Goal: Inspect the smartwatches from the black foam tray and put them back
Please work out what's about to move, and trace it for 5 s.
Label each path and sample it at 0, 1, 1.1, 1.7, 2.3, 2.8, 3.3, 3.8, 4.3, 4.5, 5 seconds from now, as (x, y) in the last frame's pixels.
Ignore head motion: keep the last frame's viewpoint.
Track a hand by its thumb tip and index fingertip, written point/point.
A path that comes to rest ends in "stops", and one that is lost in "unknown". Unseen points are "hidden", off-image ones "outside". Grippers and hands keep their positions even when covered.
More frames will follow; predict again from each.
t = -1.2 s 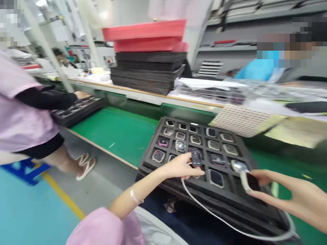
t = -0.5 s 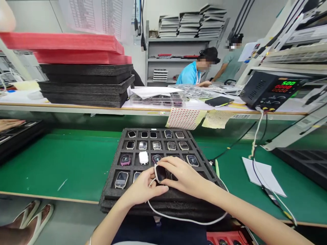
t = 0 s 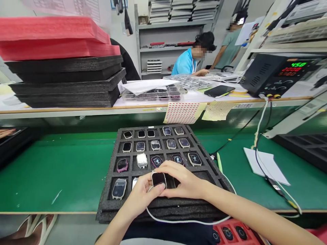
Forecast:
silver smartwatch: (159, 180) (160, 184) (160, 184) (161, 185) (161, 188) (163, 187) (203, 181) (201, 178) (200, 176) stops
silver smartwatch: (178, 183) (178, 183) (178, 183) (178, 183) (178, 183) (178, 183) (178, 183) (179, 183) (159, 178) stops
left hand: (165, 183)/(168, 179) (167, 186)/(168, 181) (167, 186)/(168, 181) (168, 189)/(170, 180) (168, 190)/(170, 180) (170, 195)/(170, 183) (170, 201)/(168, 191) (164, 192)/(164, 185) (164, 194)/(164, 173) (163, 181)/(165, 169) (163, 181)/(165, 171)
right hand: (162, 193)/(155, 172) (162, 196)/(157, 175) (162, 196)/(157, 174) (163, 197)/(159, 176) (164, 198)/(161, 178) (167, 193)/(163, 175) (203, 186)/(195, 171) (184, 192)/(178, 180) (161, 185)/(154, 172) (160, 187)/(153, 174) (159, 190)/(152, 171)

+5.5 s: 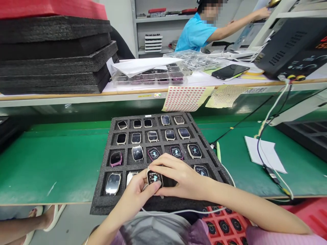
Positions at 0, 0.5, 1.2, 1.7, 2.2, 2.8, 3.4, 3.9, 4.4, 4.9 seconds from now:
silver smartwatch: hidden hidden (152, 182) (141, 182) (141, 178) (141, 179) (153, 179) hidden hidden hidden
silver smartwatch: (131, 178) (131, 178) (131, 178) (131, 178) (131, 178) (131, 178) (131, 178) (131, 180) (121, 182) (121, 191)
black charging dock with white cable: hidden (151, 174) (133, 174) hidden hidden hidden (116, 177) (114, 183) hidden hidden
left hand: (161, 180)/(164, 168) (163, 187)/(162, 172) (142, 182)/(143, 174) (150, 188)/(152, 171) (149, 181)/(154, 171) (149, 181)/(154, 171) (126, 186)/(127, 172) (123, 199)/(124, 188) (125, 185)/(131, 172) (126, 191)/(129, 192)
right hand: (156, 191)/(149, 172) (165, 188)/(157, 168) (155, 185)/(153, 177) (150, 187)/(140, 173) (148, 187)/(138, 173) (148, 187)/(138, 173) (156, 188)/(150, 172) (132, 187)/(133, 179) (121, 190)/(115, 181) (127, 200)/(112, 187)

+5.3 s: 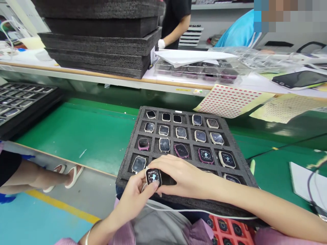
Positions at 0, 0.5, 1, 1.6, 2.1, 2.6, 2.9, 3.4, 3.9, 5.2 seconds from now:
silver smartwatch: (153, 178) (154, 179) (159, 173) hidden hidden (158, 171) stops
silver smartwatch: (138, 164) (138, 164) (138, 164) (138, 164) (137, 163) (139, 170) (140, 169) (138, 172) stops
black charging dock with white cable: hidden hidden (148, 179) (129, 177) (126, 165) hidden hidden hidden hidden hidden
left hand: (159, 179)/(161, 178) (160, 181)/(163, 176) (160, 194)/(159, 177) (135, 186)/(135, 182) (127, 175)/(128, 168) (143, 178)/(144, 168) (146, 171)/(147, 166) (144, 174)/(145, 177) (145, 175)/(145, 173) (143, 174)/(145, 173)
right hand: (157, 189)/(149, 171) (158, 187)/(151, 171) (161, 182)/(153, 165) (138, 168)/(141, 164) (137, 170)/(137, 164) (144, 176)/(132, 166) (143, 174)/(133, 165) (142, 182)/(132, 168) (141, 181)/(134, 168) (139, 182)/(132, 169)

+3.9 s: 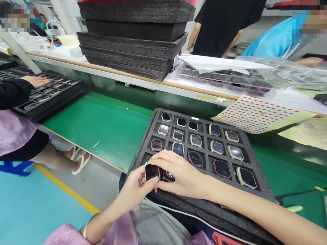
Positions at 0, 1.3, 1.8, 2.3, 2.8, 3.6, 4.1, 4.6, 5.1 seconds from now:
silver smartwatch: (169, 176) (169, 176) (169, 176) (169, 176) (169, 176) (169, 176) (170, 176) (191, 165) (186, 166)
silver smartwatch: (152, 173) (150, 174) (151, 174) (151, 174) (150, 169) (153, 168) (159, 164) (158, 164) (162, 163)
black charging dock with white cable: hidden hidden hidden hidden (128, 183) (288, 206) stops
left hand: (159, 177)/(158, 176) (157, 176)/(159, 176) (158, 176)/(158, 179) (159, 176)/(159, 176) (144, 195)/(142, 187) (157, 168)/(153, 160) (163, 162)/(164, 158) (170, 166)/(164, 145) (172, 167)/(169, 148)
right hand: (155, 182)/(149, 168) (152, 183)/(147, 169) (153, 183)/(147, 169) (154, 183)/(148, 169) (154, 183)/(146, 161) outside (175, 179)/(172, 177) (186, 166)/(181, 164) (194, 165)/(181, 153)

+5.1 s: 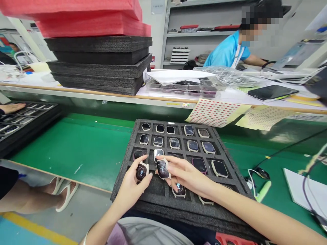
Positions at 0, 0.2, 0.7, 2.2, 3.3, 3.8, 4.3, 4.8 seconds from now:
silver smartwatch: (163, 169) (164, 170) (162, 176) (163, 178) (163, 173) (166, 174) (162, 173) (162, 172)
silver smartwatch: (142, 171) (142, 174) (143, 178) (140, 178) (142, 173) (145, 174) (141, 175) (142, 171)
left hand: (150, 173)/(146, 155) (150, 174)/(148, 158) (150, 180)/(151, 164) (147, 179)/(148, 164) (149, 177)/(147, 158) (144, 176)/(148, 160) (149, 180)/(147, 164) (151, 172)/(149, 160)
right hand: (166, 166)/(156, 157) (166, 166)/(157, 158) (164, 175)/(152, 166) (165, 178)/(154, 169) (165, 174)/(155, 160) (167, 175)/(158, 162) (167, 173)/(156, 159) (163, 174)/(152, 160)

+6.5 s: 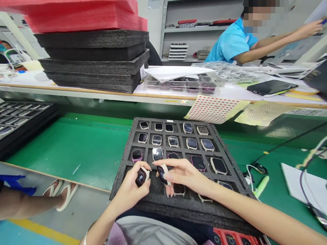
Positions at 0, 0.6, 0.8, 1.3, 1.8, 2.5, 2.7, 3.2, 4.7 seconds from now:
left hand: (147, 179)/(149, 171) (147, 178)/(149, 168) (147, 178)/(148, 167) (147, 174)/(149, 156) (145, 174)/(149, 158) (148, 178)/(147, 170) (150, 180)/(149, 167) (148, 182)/(151, 168) (148, 181)/(148, 170)
right hand: (164, 176)/(152, 163) (165, 175)/(154, 163) (166, 177)/(154, 166) (166, 171)/(158, 159) (166, 170)/(157, 158) (164, 177)/(154, 165) (164, 178)/(153, 163) (164, 176)/(154, 164) (165, 180)/(155, 167)

